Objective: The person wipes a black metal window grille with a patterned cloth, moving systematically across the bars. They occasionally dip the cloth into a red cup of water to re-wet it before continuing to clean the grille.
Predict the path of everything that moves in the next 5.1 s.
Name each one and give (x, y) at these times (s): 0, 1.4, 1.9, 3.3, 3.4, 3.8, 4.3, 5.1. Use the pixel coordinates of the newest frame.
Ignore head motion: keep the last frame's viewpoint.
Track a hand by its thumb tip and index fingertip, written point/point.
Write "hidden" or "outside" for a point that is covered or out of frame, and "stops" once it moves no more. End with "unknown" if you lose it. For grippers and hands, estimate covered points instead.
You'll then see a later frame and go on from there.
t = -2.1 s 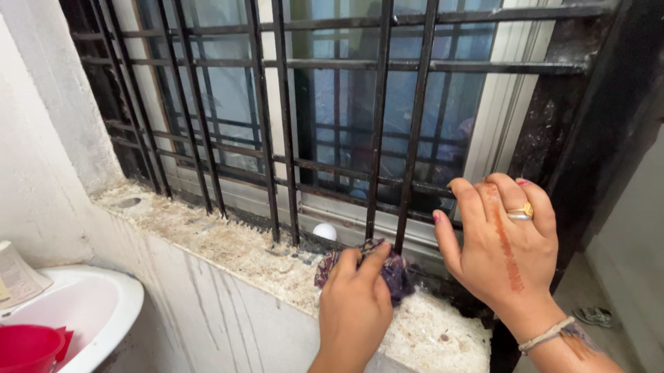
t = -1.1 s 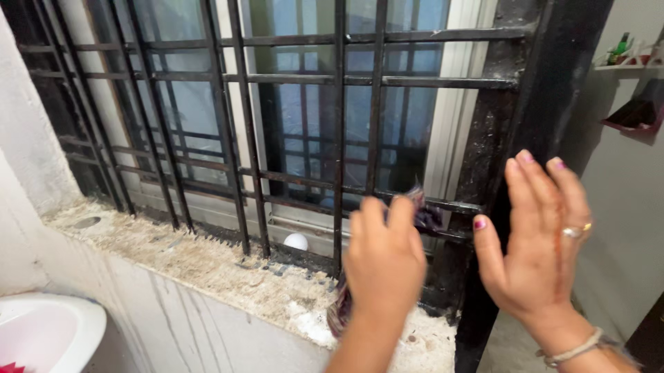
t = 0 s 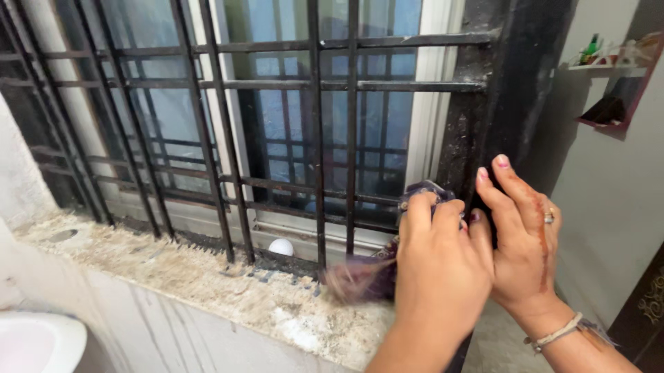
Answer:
dark purple patterned cloth: (403, 236) (450, 142) (427, 225) (457, 371) outside (451, 275) (442, 264) (428, 294)
left hand: (466, 226)/(461, 203) (447, 152)/(462, 119) (418, 259)/(441, 226) (418, 216)/(417, 199) (416, 219)/(417, 193) (448, 303)/(439, 259) (437, 280)/(439, 254) (434, 331)/(442, 291)
right hand: (476, 217)/(482, 177) (518, 122)/(533, 72) (514, 193)/(521, 153) outside/(458, 367) outside/(461, 361) (462, 287)/(450, 236) (476, 234)/(503, 187) (488, 237)/(506, 192)

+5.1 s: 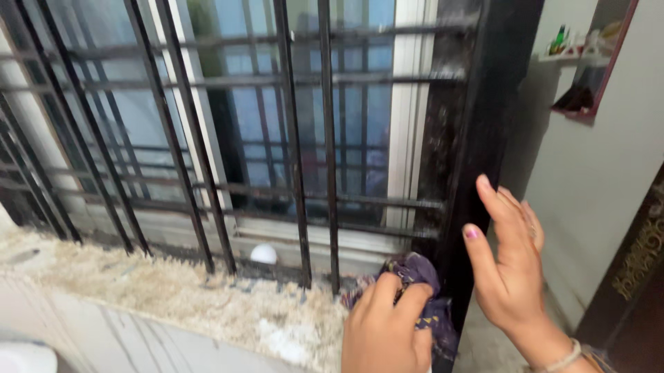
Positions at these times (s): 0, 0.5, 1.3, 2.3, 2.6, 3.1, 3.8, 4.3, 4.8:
dark purple patterned cloth: (415, 292) (468, 96) outside outside hidden outside outside outside outside
left hand: (423, 330)/(429, 289) (492, 143)/(493, 124) outside outside unknown
right hand: (472, 230)/(488, 183) (551, 79)/(549, 20) outside unknown

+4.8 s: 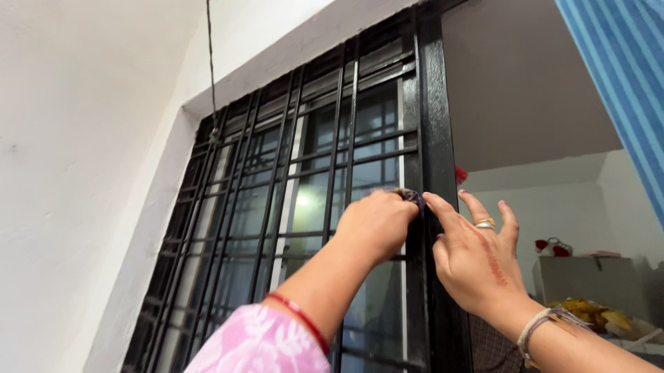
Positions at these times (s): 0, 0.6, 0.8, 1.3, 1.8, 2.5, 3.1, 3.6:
dark purple patterned cloth: (405, 198) (278, 267) (225, 274) outside outside hidden hidden hidden
left hand: (399, 221)/(406, 222) (265, 304)/(285, 295) (200, 310)/(229, 302) outside unknown
right hand: (440, 239)/(427, 193) (411, 344)/(396, 283) (388, 363)/(373, 297) outside/(233, 331) outside unknown

